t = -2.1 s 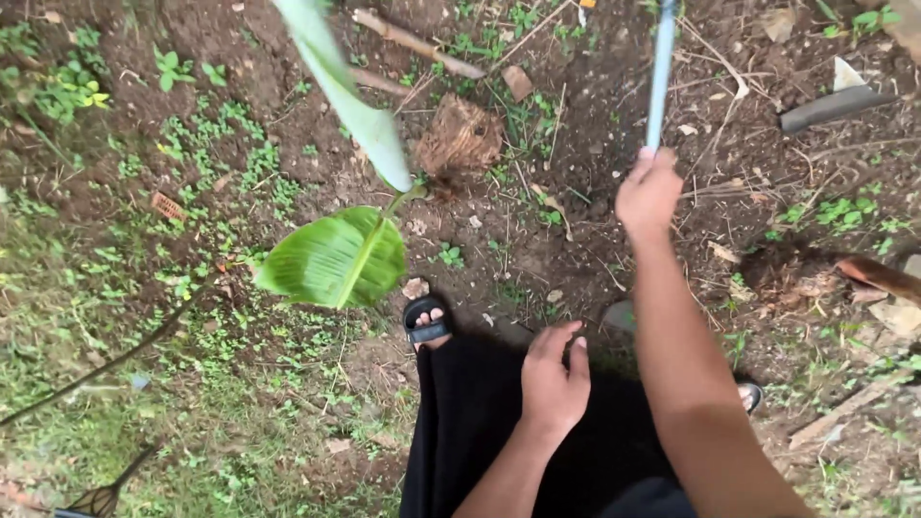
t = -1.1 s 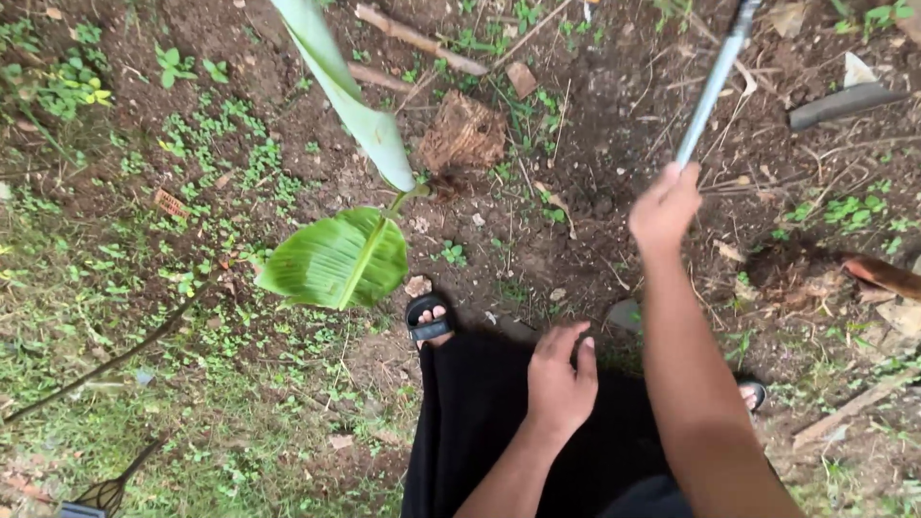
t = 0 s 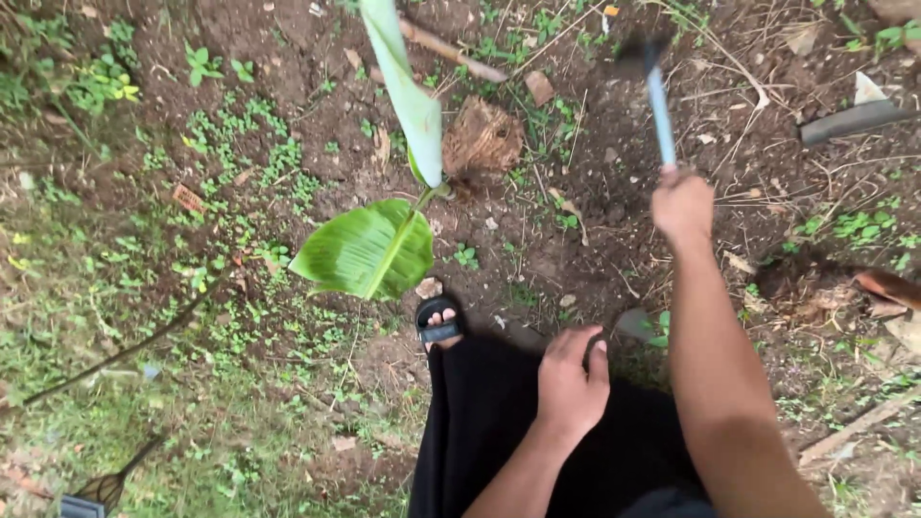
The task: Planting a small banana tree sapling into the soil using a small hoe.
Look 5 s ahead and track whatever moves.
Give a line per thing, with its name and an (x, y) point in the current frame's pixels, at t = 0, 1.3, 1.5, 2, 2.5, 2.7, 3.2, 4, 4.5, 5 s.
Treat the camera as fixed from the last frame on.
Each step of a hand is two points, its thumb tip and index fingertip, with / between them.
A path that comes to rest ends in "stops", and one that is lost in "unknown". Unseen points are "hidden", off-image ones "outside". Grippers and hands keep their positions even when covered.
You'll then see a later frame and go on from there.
small hoe with light blue handle: (659, 108) (661, 110) (668, 122) (649, 127) (649, 140) (748, 97) (711, 112) (650, 127) (676, 203) (693, 103)
right hand: (675, 171)/(673, 176) (669, 169)/(670, 179) (669, 190)/(672, 198) (676, 181)/(662, 186) (665, 187)/(665, 194) (685, 178)/(685, 187) (678, 172)/(676, 172) (654, 182)/(662, 185) (686, 263)/(690, 272) (685, 184)/(687, 191)

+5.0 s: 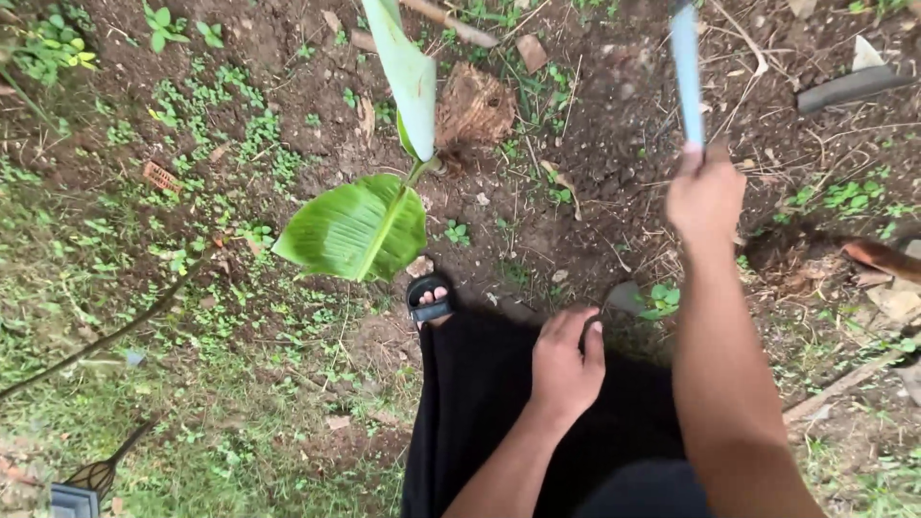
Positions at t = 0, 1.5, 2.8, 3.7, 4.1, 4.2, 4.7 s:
small hoe with light blue handle: (686, 69) (663, 163) (633, 125) (633, 163) (825, 97) (784, 64) (709, 37)
right hand: (678, 154)/(680, 162) (688, 207)/(695, 214) (641, 184)/(660, 182) (639, 231)/(655, 226) (746, 203)/(752, 195) (707, 152)/(715, 147) (677, 134)/(698, 121)

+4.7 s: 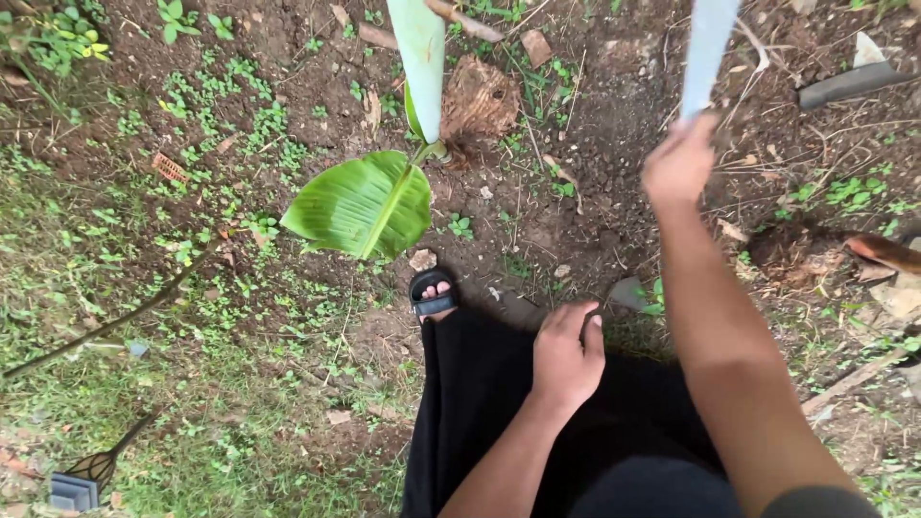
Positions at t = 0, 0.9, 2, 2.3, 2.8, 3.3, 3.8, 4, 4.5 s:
small hoe with light blue handle: (708, 40) (773, 32) (766, 22) (656, 121) (656, 152) (659, 121) (655, 99) (767, 18) (739, 15)
right hand: (676, 134)/(697, 122) (704, 109)/(718, 102) (716, 114)/(727, 111) (679, 165)/(695, 166) (691, 189)/(705, 195) (688, 172)/(701, 184) (692, 142)/(717, 151) (740, 74)/(759, 83) (713, 77)/(720, 87)

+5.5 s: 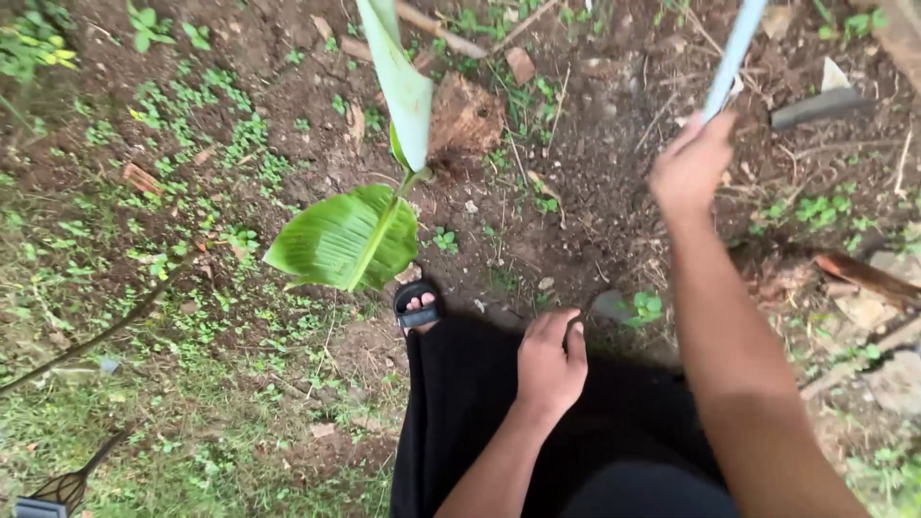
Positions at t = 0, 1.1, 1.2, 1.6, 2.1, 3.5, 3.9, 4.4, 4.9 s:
small hoe with light blue handle: (738, 43) (656, 233) (708, 200) (639, 112) (637, 115) (758, 45) (638, 78) (626, 99) (815, 69)
right hand: (676, 129)/(686, 138) (677, 286)/(686, 282) (715, 274)/(721, 268) (653, 181)/(656, 172) (661, 160)/(675, 161) (719, 132)/(725, 139) (643, 156)/(656, 159) (631, 159)/(641, 164) (701, 145)/(699, 148)

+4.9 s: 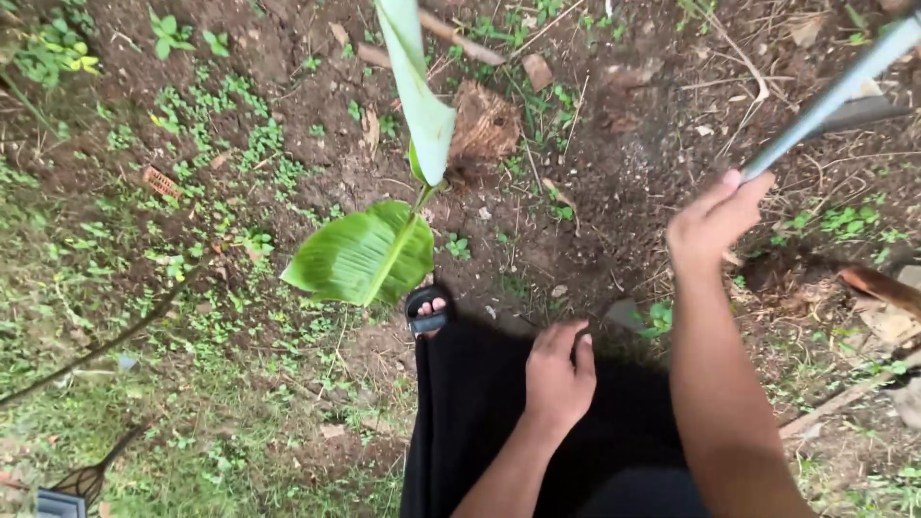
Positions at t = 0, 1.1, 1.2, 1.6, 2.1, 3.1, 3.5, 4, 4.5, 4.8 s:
small hoe with light blue handle: (832, 98) (640, 116) (651, 104) (664, 93) (721, 108) (768, 155) (642, 161) (790, 81) (642, 129) (657, 114)
right hand: (716, 171)/(714, 174) (644, 178)/(655, 182) (645, 176)/(654, 181) (652, 173)/(659, 179) (650, 174)/(661, 173) (718, 253)/(710, 258) (640, 226)/(654, 230) (721, 168)/(717, 176) (669, 172)/(684, 166) (665, 177)/(680, 179)

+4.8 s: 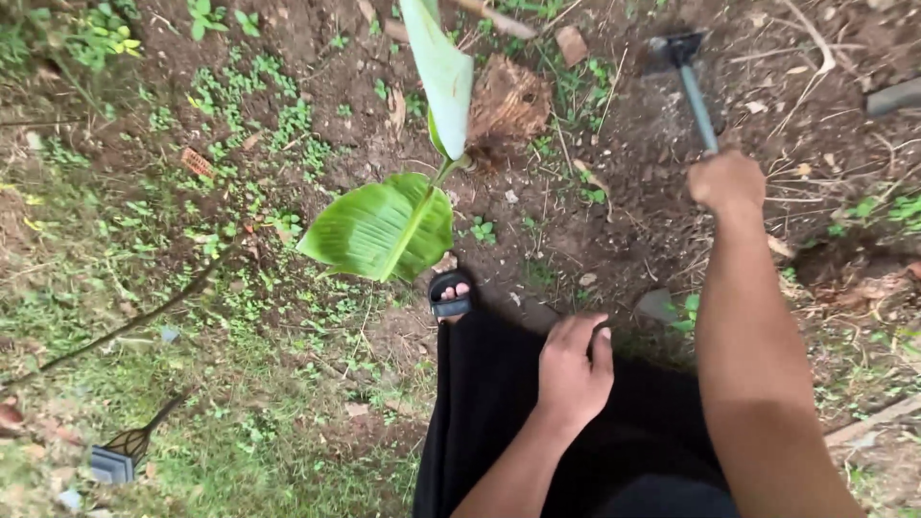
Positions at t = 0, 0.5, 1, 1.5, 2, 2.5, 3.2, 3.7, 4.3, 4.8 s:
small hoe with light blue handle: (694, 96) (694, 150) (676, 107) (672, 124) (738, 81) (684, 211) (670, 205) (667, 137) (681, 122) (823, 144)
right hand: (698, 164)/(714, 166) (721, 216)/(731, 206) (691, 162)/(712, 160) (672, 188)/(685, 197) (708, 165)/(727, 161) (701, 253)/(715, 255) (680, 257)/(685, 270) (679, 193)/(706, 168) (698, 167)/(717, 169) (803, 249)/(792, 260)

